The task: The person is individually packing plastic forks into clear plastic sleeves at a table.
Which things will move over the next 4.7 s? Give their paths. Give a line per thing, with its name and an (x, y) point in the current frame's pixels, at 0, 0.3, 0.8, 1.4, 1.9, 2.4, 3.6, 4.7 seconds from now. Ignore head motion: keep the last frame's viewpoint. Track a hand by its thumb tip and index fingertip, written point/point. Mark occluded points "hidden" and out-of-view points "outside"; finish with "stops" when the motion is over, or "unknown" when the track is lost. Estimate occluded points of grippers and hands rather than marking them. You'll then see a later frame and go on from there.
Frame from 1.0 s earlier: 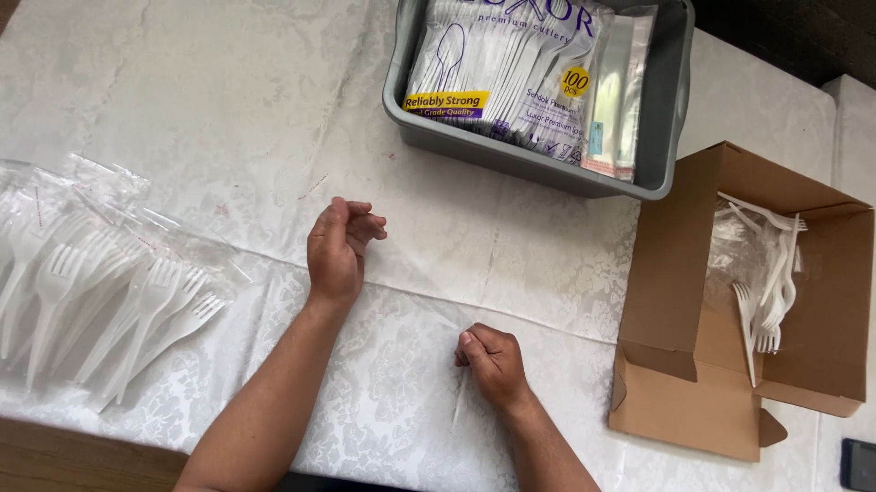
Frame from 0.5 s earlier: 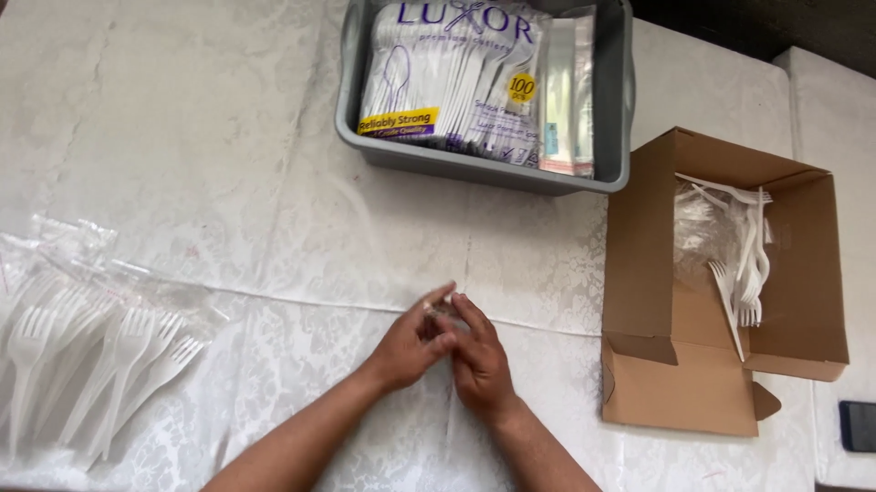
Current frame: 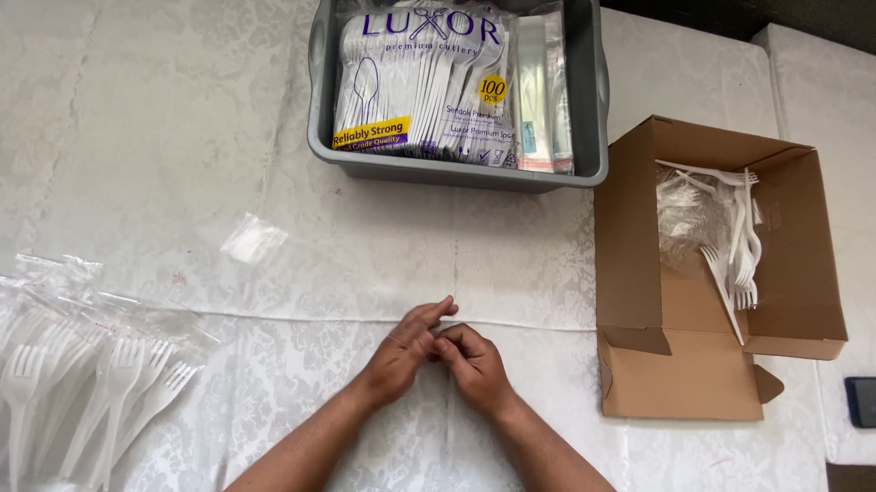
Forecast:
clear plastic sleeve: (342, 290) (373, 301) (388, 313) (373, 320) (370, 311) (404, 298) (377, 330) (406, 338)
white plastic fork: (721, 290) (721, 290) (721, 290) (721, 290) (721, 290) (721, 290) (713, 283) (590, 252)
left hand: (431, 334)/(451, 301) (381, 293)/(408, 287) (297, 272)/(362, 244) (289, 251)/(324, 240) (280, 246)/(322, 236) (383, 289)/(390, 259) (371, 273)/(386, 269) (419, 295)/(419, 293)
right hand: (439, 342)/(433, 349) (436, 354)/(434, 368) (458, 340)/(451, 353) (445, 353)/(449, 372) (449, 348)/(443, 350) (442, 370)/(444, 374) (720, 316)/(722, 303) (553, 280)/(565, 264)

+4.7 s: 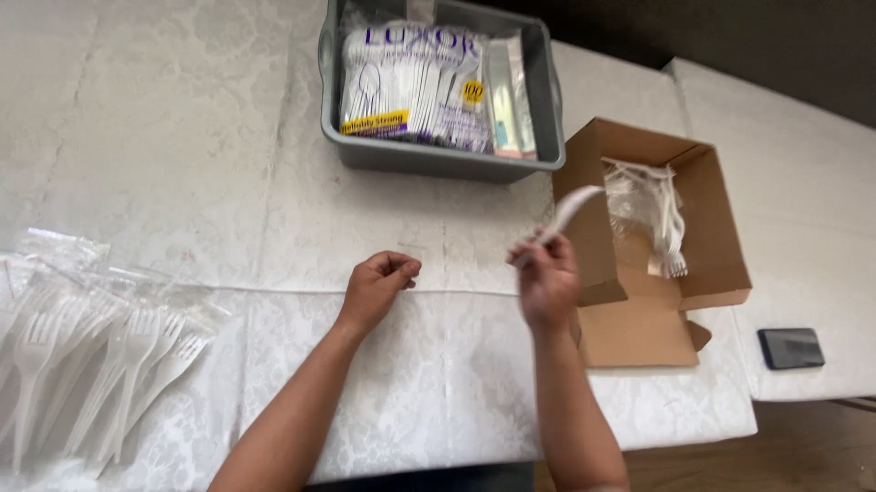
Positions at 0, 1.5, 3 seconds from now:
clear plastic sleeve: (408, 303) (412, 313) (402, 267)
white plastic fork: (557, 223) (432, 288) (400, 264)
left hand: (419, 263)/(417, 264) (435, 300)/(434, 297) (403, 259)/(412, 253)
right hand: (530, 246)/(539, 231) (442, 282)/(450, 276) (449, 275)/(453, 272)

